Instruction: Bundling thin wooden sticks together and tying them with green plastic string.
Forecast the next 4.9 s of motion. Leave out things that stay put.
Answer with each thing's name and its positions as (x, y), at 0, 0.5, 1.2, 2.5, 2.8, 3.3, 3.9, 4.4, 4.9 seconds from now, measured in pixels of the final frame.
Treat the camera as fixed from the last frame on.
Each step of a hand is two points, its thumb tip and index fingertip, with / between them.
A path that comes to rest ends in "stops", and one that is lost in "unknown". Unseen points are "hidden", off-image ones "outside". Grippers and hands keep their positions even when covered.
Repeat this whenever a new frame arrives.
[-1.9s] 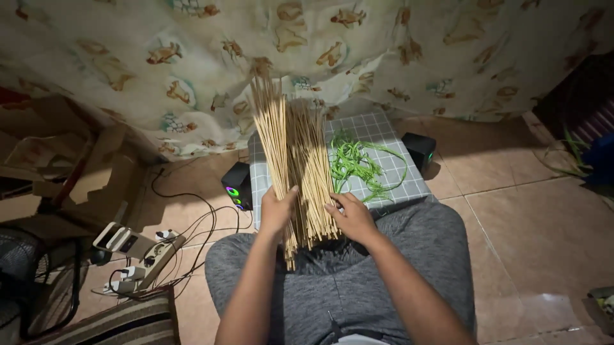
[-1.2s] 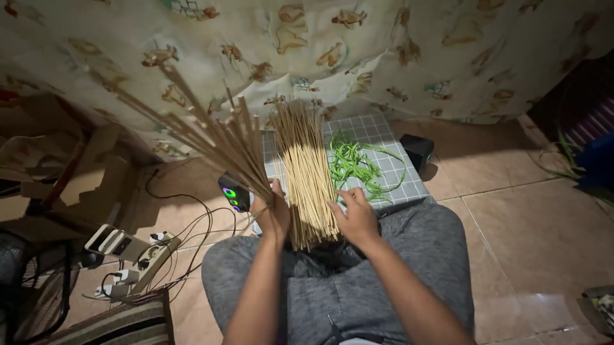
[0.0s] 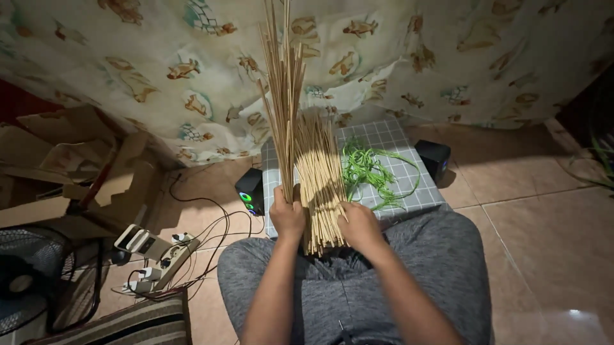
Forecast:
large bundle of thin wooden sticks: (285, 129) (287, 130) (273, 140) (300, 139) (269, 129) (363, 119) (261, 147) (267, 146) (266, 145)
small bunch of wooden sticks: (340, 177) (338, 172) (344, 139) hidden hidden hidden hidden hidden hidden
left hand: (290, 197)/(289, 191) (294, 193)/(291, 193) (312, 183)/(316, 180) (341, 182)/(341, 182) (319, 173)/(311, 179) (334, 212)/(335, 196) (286, 180)/(292, 184) stops
right hand: (339, 215)/(341, 206) (348, 214)/(348, 200) (375, 199)/(374, 184) (346, 217)/(339, 206) (342, 215)/(344, 206) (307, 173)/(312, 146) (339, 216)/(347, 207) (350, 212)/(355, 199) (373, 211)/(371, 203)

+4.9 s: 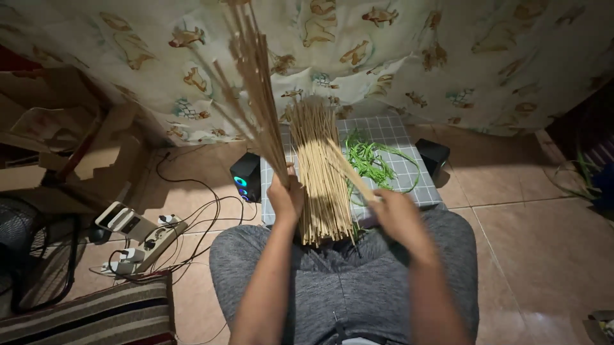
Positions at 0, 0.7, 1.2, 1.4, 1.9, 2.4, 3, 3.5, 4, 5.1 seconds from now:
large bundle of thin wooden sticks: (267, 129) (290, 137) (223, 129) (212, 121) (271, 131) (241, 145) (265, 156) (260, 141) (283, 134) (269, 119)
small bunch of wooden sticks: hidden hidden hidden hidden (347, 192) (363, 162) hidden hidden hidden hidden
left hand: (289, 170)/(294, 174) (330, 174)/(334, 165) (296, 169)/(291, 150) (283, 163)/(287, 154) (285, 171)/(292, 168) (302, 179)/(305, 173) (329, 198)/(333, 200) (313, 181)/(316, 176) (294, 164)/(297, 177) (288, 159)/(291, 168)
right hand: (373, 207)/(371, 198) (348, 206)/(347, 194) (363, 214)/(365, 212) (348, 225)/(352, 215) (349, 224)/(349, 214) (386, 203)/(384, 197) (323, 254)/(328, 214) (311, 240)/(319, 205) (334, 214)/(343, 201) (390, 205)/(389, 202)

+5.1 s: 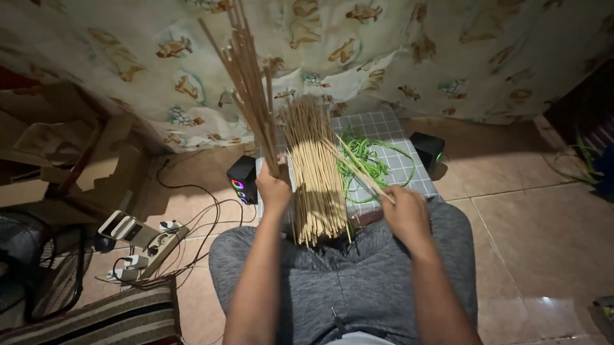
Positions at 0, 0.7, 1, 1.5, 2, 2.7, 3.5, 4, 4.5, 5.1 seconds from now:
large bundle of thin wooden sticks: (260, 120) (220, 126) (214, 133) (235, 143) (213, 153) (235, 145) (314, 99) (268, 98) (299, 102) (255, 108)
green plastic string: (363, 157) (363, 157) (363, 157) (363, 157) (363, 157) (350, 152) (352, 156) (417, 140) (369, 178) (380, 188)
small bunch of wooden sticks: (360, 172) (362, 168) (362, 107) hidden hidden hidden hidden hidden hidden hidden
left hand: (281, 159)/(284, 167) (264, 163)/(267, 162) (276, 157)/(285, 152) (306, 169)/(311, 167) (286, 167)/(287, 161) (269, 169)/(272, 167) (346, 153)/(338, 152) (295, 154)/(295, 160) (319, 172)/(319, 177) (313, 159)/(320, 158)
right hand: (384, 199)/(384, 195) (398, 204)/(396, 200) (424, 209)/(424, 198) (332, 206)/(329, 202) (338, 206)/(332, 193) (343, 159)/(343, 151) (353, 131)/(344, 124) (552, 124)/(545, 108) (597, 227)/outside (381, 192)/(384, 184)

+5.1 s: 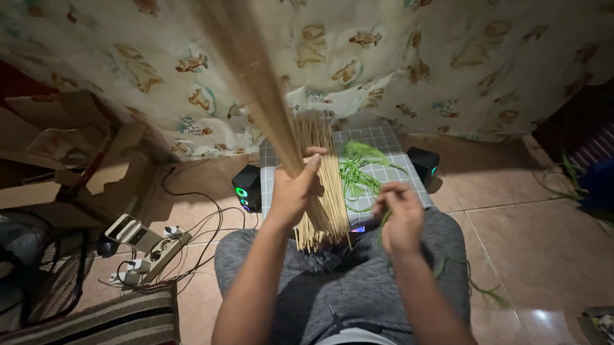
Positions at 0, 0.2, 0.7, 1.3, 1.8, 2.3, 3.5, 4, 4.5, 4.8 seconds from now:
large bundle of thin wooden sticks: (269, 113) (259, 123) (226, 155) (254, 175) (277, 170) (248, 212) (270, 220) (220, 177) (208, 191) (249, 196)
green plastic string: (379, 187) (376, 191) (379, 204) (380, 256) (397, 260) (364, 189) (360, 166) (365, 196) (358, 181) (396, 226)
left hand: (319, 159)/(325, 158) (314, 157)/(323, 159) (303, 177)/(317, 188) (329, 194)/(334, 199) (313, 206)/(276, 165) (333, 239)/(333, 236) (359, 220)/(367, 185) (331, 178)/(323, 180) (329, 176)/(325, 183) (358, 211)/(351, 210)
right hand: (381, 192)/(383, 185) (375, 197)/(359, 183) (385, 199)/(370, 184) (352, 236)/(349, 233) (371, 218)/(377, 213) (358, 231)/(360, 212) (365, 200)/(364, 194) (391, 231)/(387, 223) (365, 243)/(354, 237) (389, 207)/(378, 195)

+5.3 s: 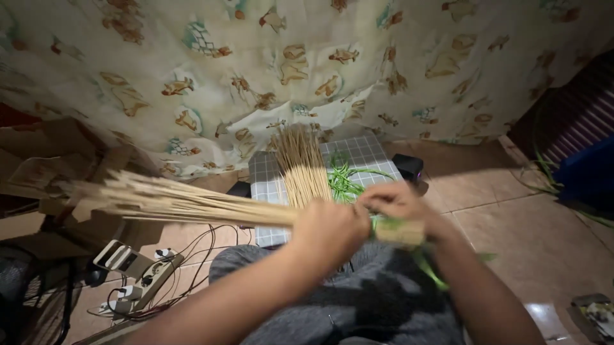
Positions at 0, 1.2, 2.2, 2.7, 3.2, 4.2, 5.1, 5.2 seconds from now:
large bundle of thin wooden sticks: (249, 212) (253, 215) (269, 247) (320, 280) (331, 270) (341, 280) (331, 280) (329, 277)
green plastic string: (386, 228) (356, 200) (365, 243) (349, 221) (363, 209) (350, 208) (359, 219) (365, 243)
left hand: (342, 215)/(343, 217) (337, 198)/(330, 201) (344, 244)/(340, 236) (356, 233)/(339, 226) (360, 202)/(365, 206) (348, 197)/(352, 199) (352, 231)/(347, 204) (366, 206)/(373, 193)
right hand: (365, 211)/(363, 211) (367, 261)/(369, 259) (360, 203)/(365, 213) (369, 237)/(369, 242) (369, 209)/(367, 220) (364, 215)/(359, 197) (355, 211)/(359, 207) (360, 211)/(359, 206)

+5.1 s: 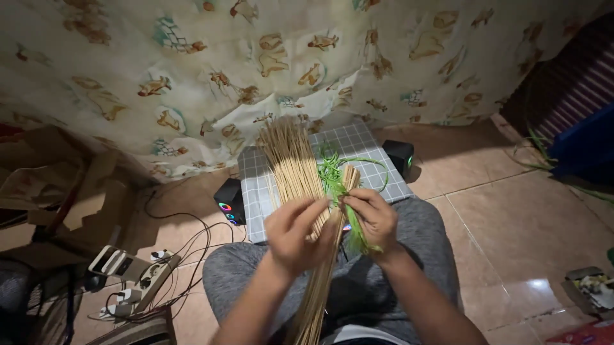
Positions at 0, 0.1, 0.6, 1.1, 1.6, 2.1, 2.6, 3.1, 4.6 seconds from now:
large bundle of thin wooden sticks: (322, 273) (318, 271) (318, 264) (325, 262) (324, 264) (318, 265) (317, 260) (312, 262) (311, 256)
green plastic string: (347, 211) (353, 235) (366, 223) (371, 199) (370, 193) (364, 181) (344, 172) (338, 191) (336, 195)
left hand: (336, 224)/(330, 198) (349, 198)/(355, 185) (330, 201)/(333, 205) (340, 200)/(348, 196) (352, 209)/(349, 202) (343, 195)/(346, 192) (334, 196)/(337, 191) (325, 201)/(329, 199) (329, 196)/(330, 193)
right hand: (343, 203)/(347, 199) (348, 203)/(348, 198) (335, 208)/(336, 211) (354, 201)/(352, 200) (350, 190)/(349, 189) (347, 181)/(346, 184) (341, 182)/(346, 158) (350, 201)/(373, 188) (345, 197)/(353, 214)

